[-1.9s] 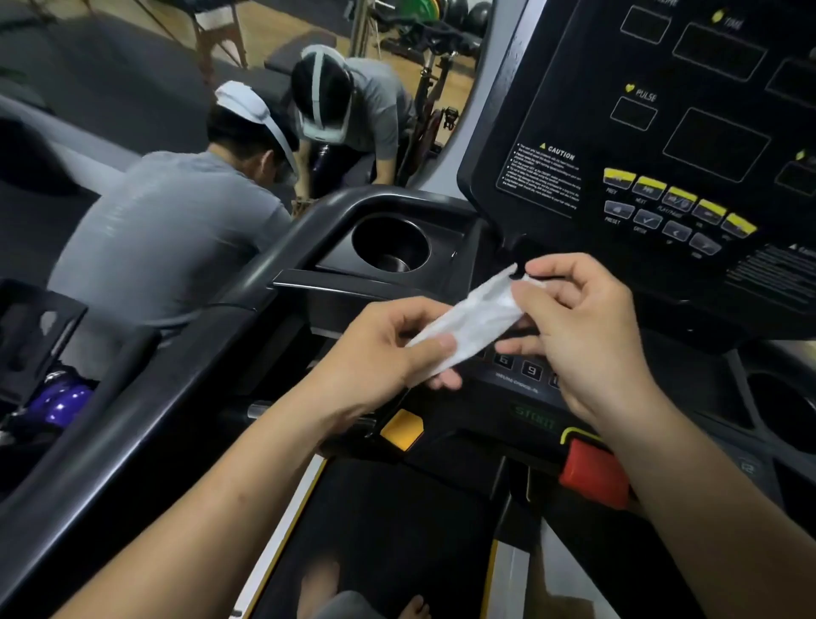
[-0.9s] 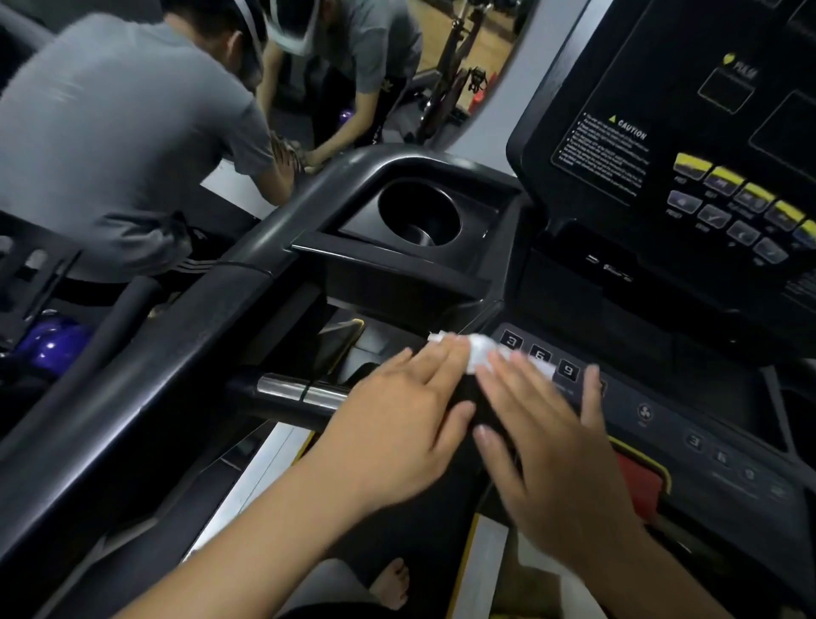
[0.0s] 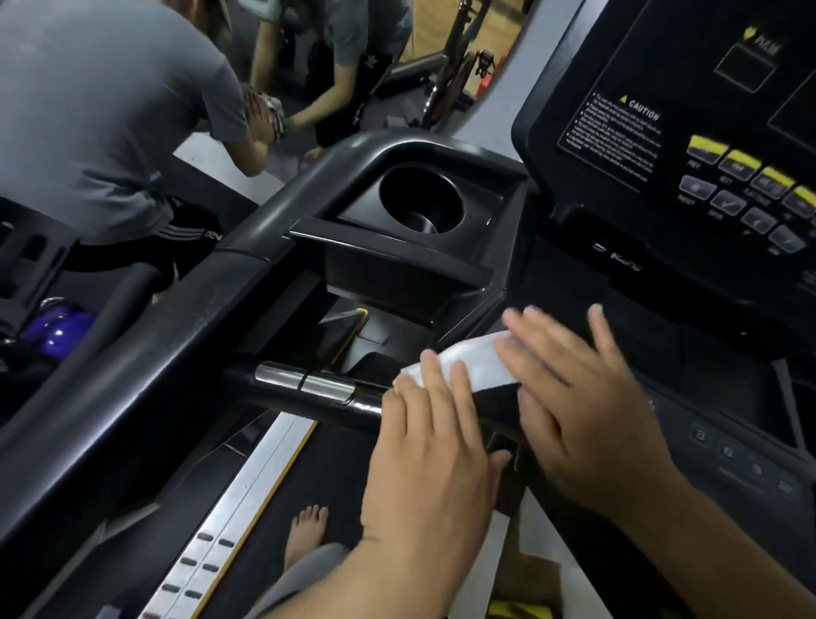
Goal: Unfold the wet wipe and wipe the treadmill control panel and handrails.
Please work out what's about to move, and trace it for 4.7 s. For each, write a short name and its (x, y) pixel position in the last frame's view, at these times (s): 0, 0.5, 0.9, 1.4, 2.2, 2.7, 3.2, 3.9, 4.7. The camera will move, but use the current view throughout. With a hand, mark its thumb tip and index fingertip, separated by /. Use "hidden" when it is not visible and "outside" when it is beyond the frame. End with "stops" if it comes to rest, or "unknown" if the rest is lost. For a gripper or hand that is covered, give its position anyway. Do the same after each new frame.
white wet wipe: (472, 361) (469, 354) (483, 342) (506, 343) (570, 355) (595, 380) (642, 427) (700, 419) (771, 463)
left hand: (475, 475)/(423, 388) (495, 483)/(455, 393) (493, 461)/(465, 371) (498, 459)/(478, 368) (547, 419)/(539, 358) (578, 448)/(574, 377) (629, 516)/(622, 423) (633, 485)/(684, 409) (717, 542)/(775, 457)
right hand: (525, 387)/(498, 341) (495, 402)/(477, 360) (505, 380)/(485, 337) (521, 399)/(502, 351) (575, 418)/(571, 365) (597, 456)/(599, 394) (640, 509)/(638, 446) (703, 486)/(707, 436) (758, 515)/(765, 470)

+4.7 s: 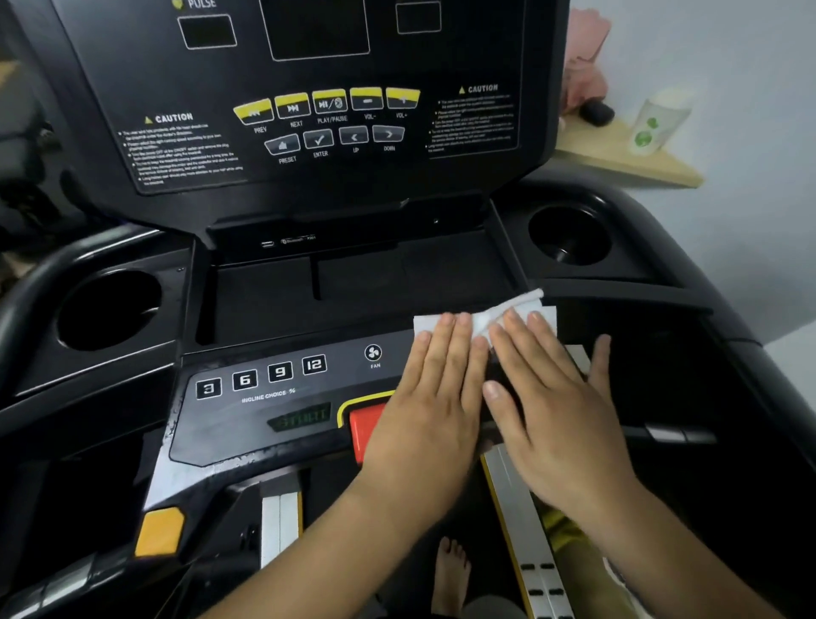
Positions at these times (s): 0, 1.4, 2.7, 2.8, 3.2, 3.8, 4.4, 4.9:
white wet wipe: (485, 325) (554, 389) (475, 397) (503, 408) (559, 405) (561, 404) (505, 406) (490, 372)
left hand: (496, 416)/(468, 326) (557, 491)/(530, 398) (475, 490)/(451, 404) (490, 506)/(477, 413) (535, 483)/(555, 400) (548, 473)/(561, 400) (479, 477)/(488, 414) (465, 438)/(457, 360)
right hand: (493, 378)/(497, 328) (572, 462)/(570, 407) (490, 510)/(497, 417) (518, 518)/(525, 429) (553, 515)/(579, 430) (570, 531)/(578, 430) (526, 481)/(517, 416) (506, 443)/(503, 376)

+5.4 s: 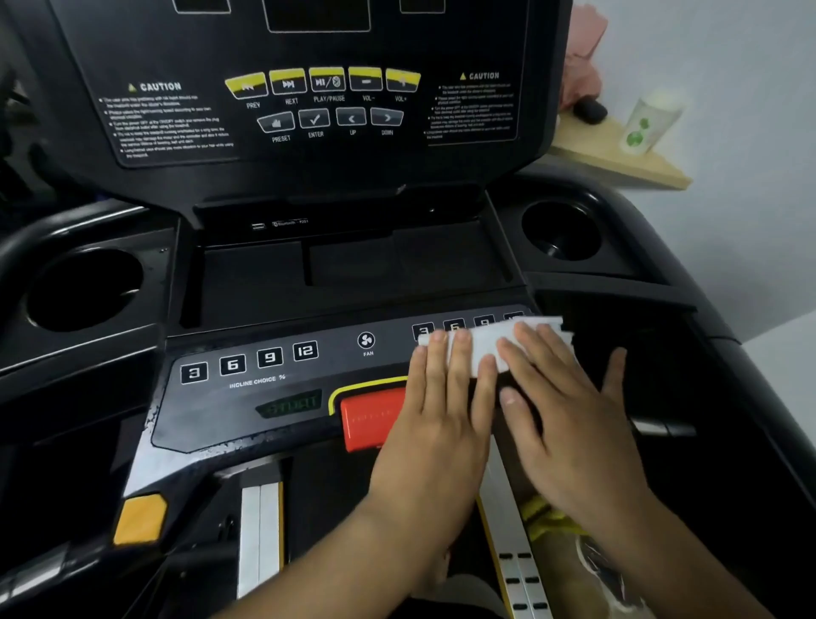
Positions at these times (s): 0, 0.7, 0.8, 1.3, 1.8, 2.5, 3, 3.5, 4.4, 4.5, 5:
white wet wipe: (492, 345) (305, 329) (270, 334) (167, 435) (204, 389) (285, 359) (415, 321) (515, 353) (441, 349) (412, 347) (277, 363)
left hand: (476, 424)/(470, 341) (350, 434)/(290, 340) (317, 439)/(256, 344) (197, 582)/(155, 455) (204, 495)/(184, 408) (309, 449)/(281, 369) (450, 407)/(415, 329) (541, 457)/(503, 369) (465, 470)/(432, 379) (436, 466)/(405, 377) (285, 472)/(257, 386)
right hand: (509, 390)/(501, 344) (317, 376)/(319, 323) (281, 382)/(286, 328) (176, 516)/(180, 438) (222, 457)/(236, 391) (298, 434)/(309, 364) (430, 386)/(432, 328) (525, 418)/(523, 365) (433, 436)/(434, 360) (403, 434)/(406, 355) (278, 453)/(289, 370)

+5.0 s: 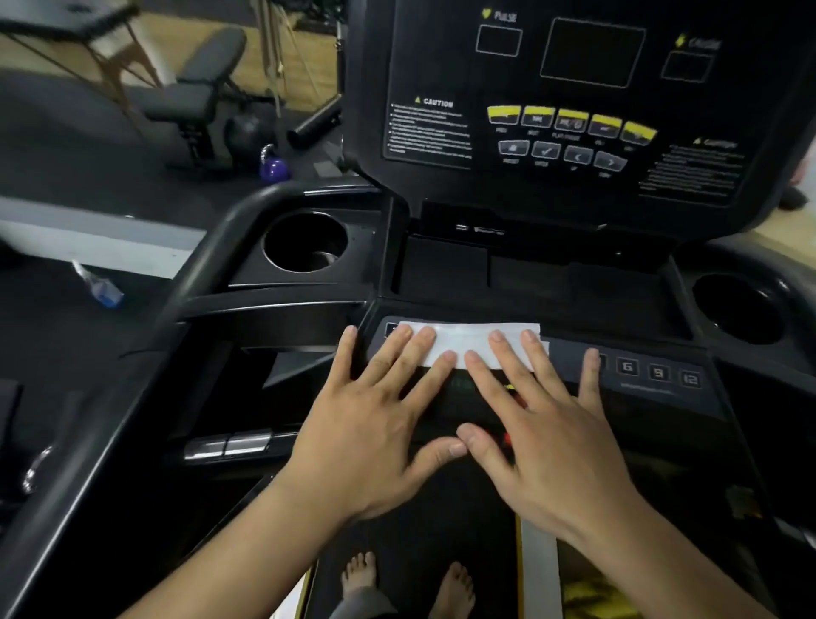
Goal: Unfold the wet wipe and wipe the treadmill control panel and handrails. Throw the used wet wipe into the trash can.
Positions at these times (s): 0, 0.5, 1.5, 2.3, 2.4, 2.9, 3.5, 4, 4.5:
white wet wipe: (469, 345) (426, 331) (702, 398) (589, 473) outside hidden hidden hidden hidden
left hand: (459, 438)/(439, 359) (436, 404)/(395, 353) (762, 504)/(718, 407) (562, 485)/(570, 477) (611, 582)/(611, 583) unknown
right hand: (459, 420)/(470, 354) (421, 408)/(419, 339) (702, 499)/(704, 423) (554, 556)/(584, 484) outside/(650, 602) unknown

